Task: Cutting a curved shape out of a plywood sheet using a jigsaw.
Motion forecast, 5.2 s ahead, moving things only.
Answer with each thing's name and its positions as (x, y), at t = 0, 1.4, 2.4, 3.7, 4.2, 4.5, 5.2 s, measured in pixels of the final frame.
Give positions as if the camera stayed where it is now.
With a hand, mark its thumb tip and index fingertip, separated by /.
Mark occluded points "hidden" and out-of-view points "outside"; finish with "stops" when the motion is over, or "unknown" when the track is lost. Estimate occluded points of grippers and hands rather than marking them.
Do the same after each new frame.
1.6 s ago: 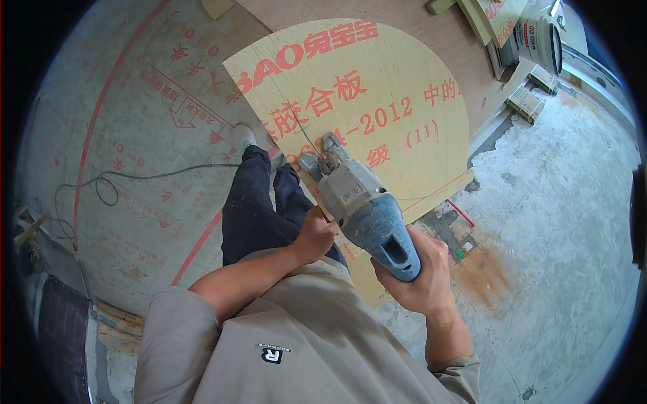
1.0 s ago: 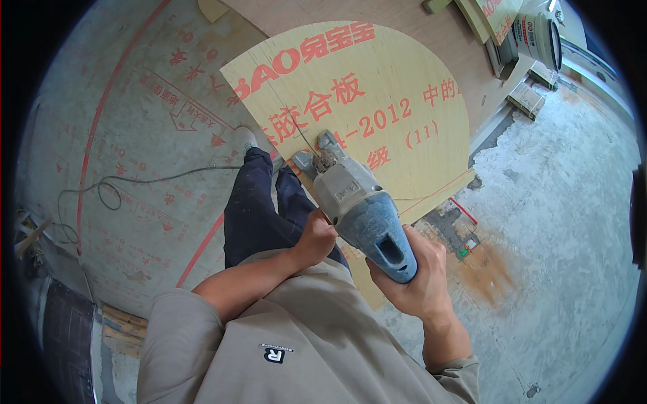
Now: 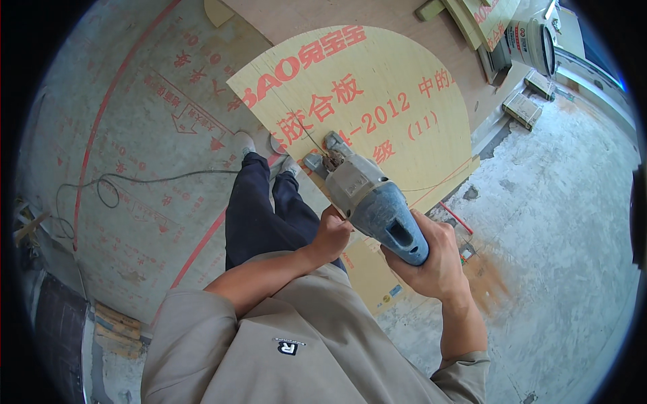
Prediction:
blue and grey jigsaw: (368, 197) (361, 190) (359, 189) (360, 189) (356, 182) (358, 181) (369, 191)
curved plywood offcut: (360, 252) (356, 248) (352, 250) (355, 246) (354, 246) (355, 246) (365, 230)
left hand: (356, 220)/(365, 208) (348, 205)/(354, 199) (339, 208)/(351, 197) (348, 207)/(354, 191) (352, 207)/(358, 192) (351, 206)/(356, 190) (347, 200)/(353, 185)
right hand: (390, 249)/(396, 233) (385, 244)/(389, 227) (376, 245)/(386, 231) (384, 247)/(388, 230) (380, 240)/(385, 223) (382, 239)/(387, 222) (387, 240)/(395, 226)

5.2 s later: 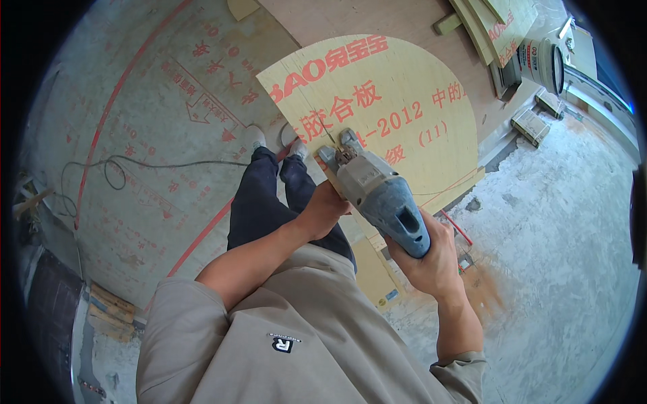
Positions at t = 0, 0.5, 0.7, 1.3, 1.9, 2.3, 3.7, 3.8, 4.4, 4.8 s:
blue and grey jigsaw: (376, 192) (376, 191) (377, 192) (383, 199) (376, 190) (371, 188) (369, 188) (369, 187) stops

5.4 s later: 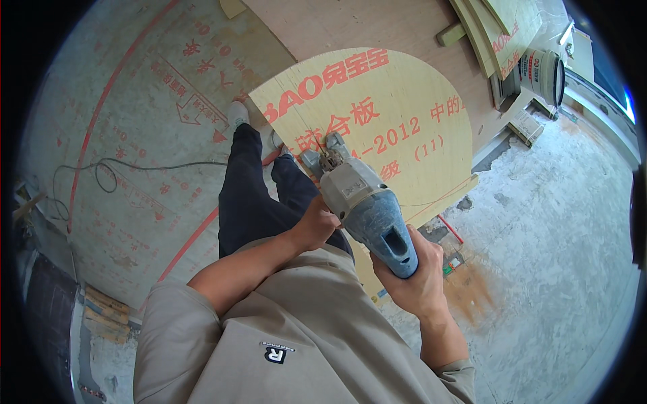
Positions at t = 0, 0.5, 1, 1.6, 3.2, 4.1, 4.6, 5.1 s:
blue and grey jigsaw: (361, 203) (359, 200) (356, 197) (360, 203) (351, 188) (353, 187) (350, 179) (348, 169)
left hand: (349, 219)/(359, 199) (342, 222)/(357, 194) (346, 219)/(356, 194) (346, 219)/(358, 202) (352, 219)/(362, 199) (342, 215)/(355, 187) (351, 215)/(359, 191) (351, 211)/(358, 208)
right hand: (376, 257)/(384, 239) (373, 254)/(384, 241) (371, 253)/(381, 232) (373, 254)/(383, 239) (363, 247)/(376, 226) (367, 245)/(378, 225) (364, 238)/(376, 219) (360, 231)/(373, 209)

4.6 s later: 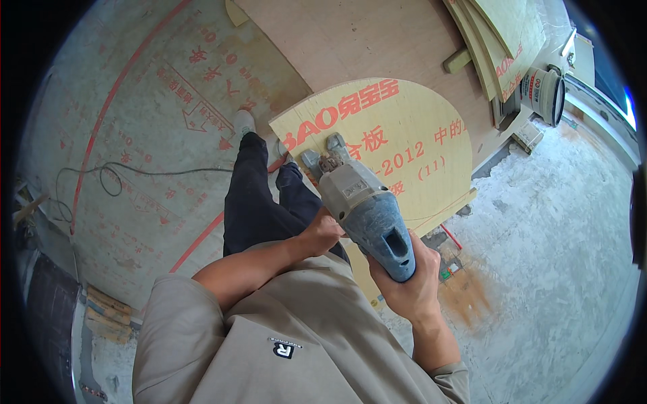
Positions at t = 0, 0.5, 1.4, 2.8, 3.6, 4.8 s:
blue and grey jigsaw: (361, 205) (357, 196) (362, 187) (363, 168) (347, 160) (483, 321)
curved plywood offcut: (360, 259) (357, 256) (371, 243) (376, 238) (377, 236) (377, 188)
left hand: (357, 229)/(365, 207) (356, 225)/(363, 222) (363, 221)/(362, 218) (366, 209)/(369, 198) (368, 207)/(371, 199) (293, 53)/(320, 62)
right hand: (372, 258)/(383, 241) (369, 252)/(381, 233) (380, 239)/(390, 223) (382, 218)/(392, 205) (373, 192)/(380, 192) (499, 328)/(505, 301)

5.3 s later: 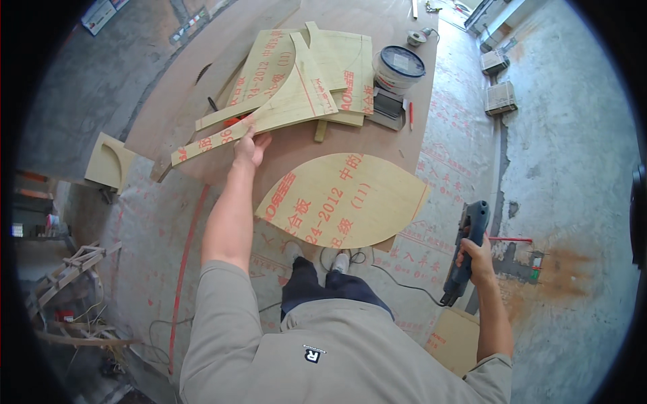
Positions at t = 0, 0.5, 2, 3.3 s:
blue and grey jigsaw: (467, 249) (458, 229) (329, 198) hidden
leaf-shaped plywood piece: (342, 200) (342, 201) (178, 238) hidden
curved plywood offcut: (288, 103) (290, 89) stops
left hand: (246, 126)/(253, 126) (276, 207)/(279, 204) (176, 245)/(178, 247) (116, 294)/(119, 294)
right hand: (463, 240)/(466, 230) (446, 242)/(450, 225) (264, 276)/(269, 275) (146, 226)/(144, 223)

